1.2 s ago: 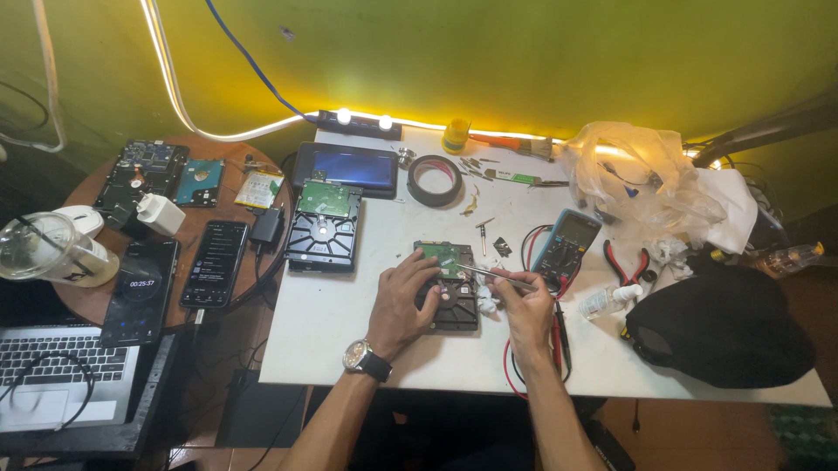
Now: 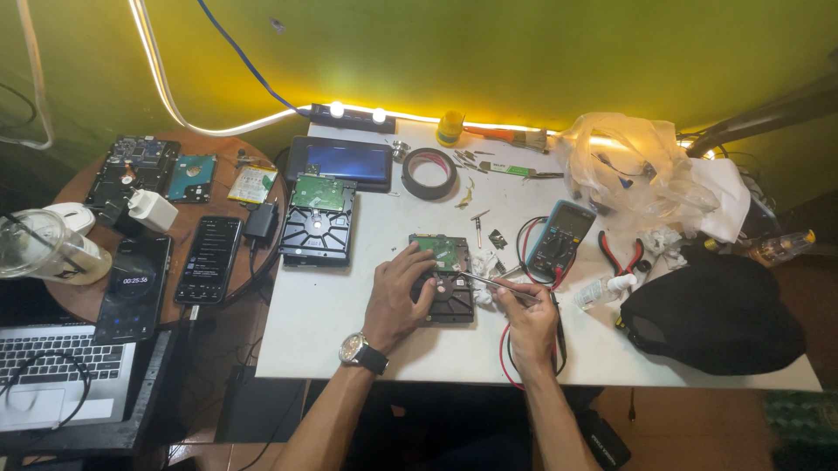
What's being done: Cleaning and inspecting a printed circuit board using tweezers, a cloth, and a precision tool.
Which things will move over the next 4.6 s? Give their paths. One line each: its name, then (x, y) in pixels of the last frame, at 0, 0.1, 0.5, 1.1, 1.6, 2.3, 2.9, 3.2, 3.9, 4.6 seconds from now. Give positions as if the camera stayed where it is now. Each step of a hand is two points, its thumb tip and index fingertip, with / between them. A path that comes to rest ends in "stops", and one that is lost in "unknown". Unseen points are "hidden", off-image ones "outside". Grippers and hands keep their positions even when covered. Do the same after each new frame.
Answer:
metal tweezers: (495, 283) (495, 282) (495, 284) (494, 283) (458, 266) (417, 252) (463, 249) (427, 251) (420, 249) (503, 261)
left hand: (435, 279)/(436, 265) (435, 279)/(435, 265) (435, 279)/(435, 265) (436, 278)/(436, 264) (373, 271)/(382, 245) (372, 266)/(379, 244) (379, 265)/(387, 245) (375, 265)/(381, 246) (374, 264)/(381, 246) (423, 279)/(428, 265)
right hand: (498, 289)/(513, 286) (497, 288)/(511, 284) (497, 289)/(512, 284) (499, 290)/(513, 285) (447, 269)/(460, 259) (421, 256)/(428, 249) (464, 256)/(480, 248) (431, 255)/(440, 248) (421, 252)/(429, 247) (506, 261)/(532, 260)

